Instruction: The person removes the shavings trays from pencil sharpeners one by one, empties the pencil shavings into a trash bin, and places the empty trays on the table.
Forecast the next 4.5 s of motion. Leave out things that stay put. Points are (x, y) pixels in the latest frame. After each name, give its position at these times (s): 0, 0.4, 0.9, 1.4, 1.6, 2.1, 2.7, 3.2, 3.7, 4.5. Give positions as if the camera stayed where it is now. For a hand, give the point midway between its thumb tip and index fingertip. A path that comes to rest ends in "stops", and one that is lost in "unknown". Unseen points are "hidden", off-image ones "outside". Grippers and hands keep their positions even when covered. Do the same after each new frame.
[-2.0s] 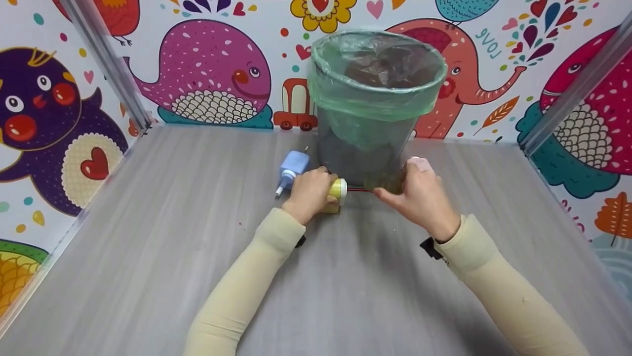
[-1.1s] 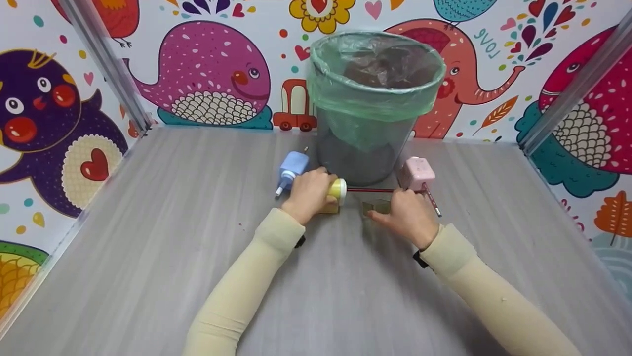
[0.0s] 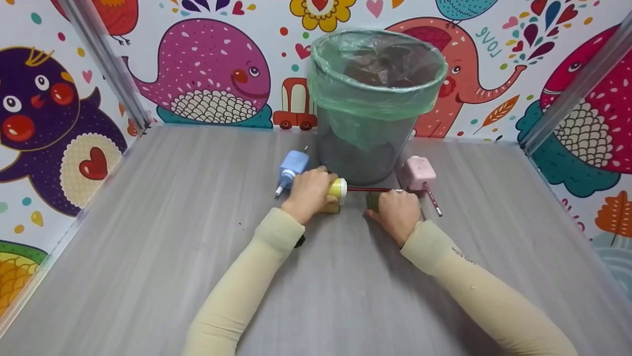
pink pencil sharpener with pencil: (419, 173) (419, 173) (419, 173) (419, 173) (419, 173) (414, 167) (416, 170) (413, 168) (412, 168) (404, 171)
left hand: (336, 196) (336, 196) (336, 196) (335, 195) (337, 194) (368, 196) (376, 199) (370, 196) (364, 191) (364, 191)
right hand: (375, 217) (375, 217) (374, 217) (378, 212) (388, 201) (415, 176) (416, 184) (418, 181) (419, 180) (411, 180)

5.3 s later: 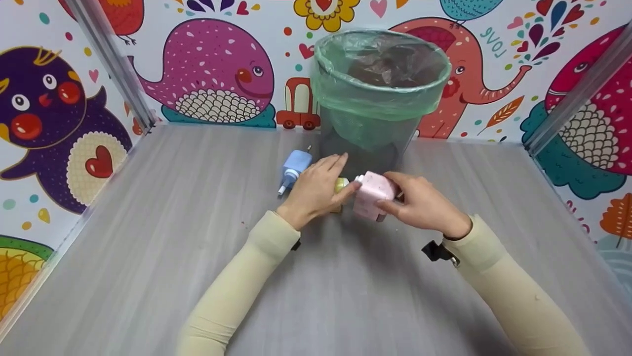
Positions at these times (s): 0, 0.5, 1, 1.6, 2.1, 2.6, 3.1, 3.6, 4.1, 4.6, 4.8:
pink pencil sharpener with pencil: (373, 195) (357, 210) (349, 216) (345, 215) (341, 215) (337, 215) stops
left hand: (353, 175) (345, 187) (341, 186) (343, 185) (340, 185) (339, 186) (337, 188) (340, 196) (343, 212) stops
right hand: (377, 200) (361, 212) (355, 218) (350, 217) (346, 216) (345, 216) (342, 216) (352, 217) (357, 246) (346, 231) (341, 227)

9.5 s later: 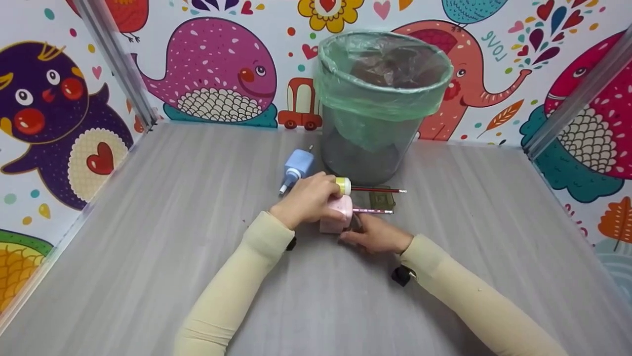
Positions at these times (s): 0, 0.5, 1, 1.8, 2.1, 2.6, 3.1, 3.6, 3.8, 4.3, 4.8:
clear pinkish shavings tray: hidden hidden hidden hidden hidden (352, 222) (354, 223) (359, 223) (363, 225) (364, 234) (368, 237)
right hand: (341, 229) (343, 233) (345, 231) (347, 236) (346, 234) (347, 231) (351, 232) (359, 234) (362, 231) (365, 236) (372, 241)

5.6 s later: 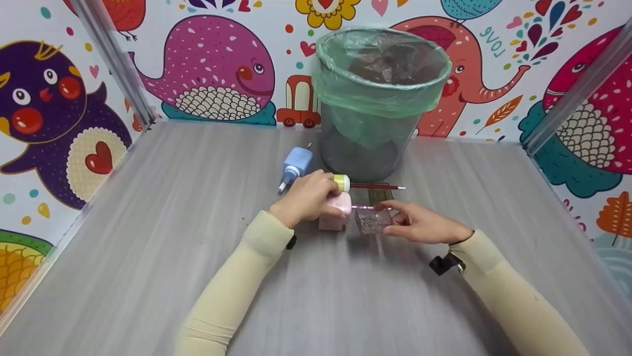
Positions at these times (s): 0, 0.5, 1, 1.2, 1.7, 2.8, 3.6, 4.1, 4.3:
clear pinkish shavings tray: (374, 220) (377, 198) (384, 173) (385, 168) (386, 151) (424, 65) (421, 61) (414, 58) (414, 58)
right hand: (377, 226) (382, 204) (387, 180) (388, 177) (392, 158) (430, 69) (418, 60) (413, 58) (412, 60)

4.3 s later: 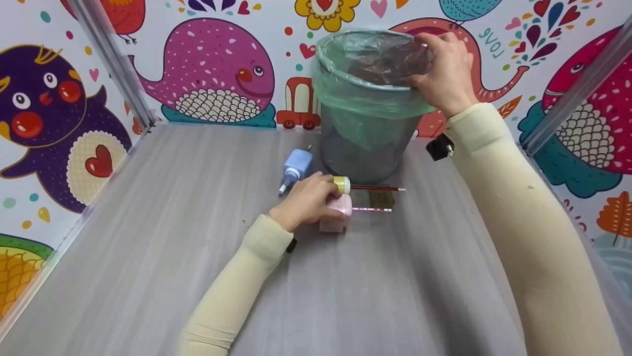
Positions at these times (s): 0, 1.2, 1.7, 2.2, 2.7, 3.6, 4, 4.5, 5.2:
clear pinkish shavings tray: (414, 59) (403, 62) (400, 63) (399, 64) (396, 65) (399, 61) (396, 67) stops

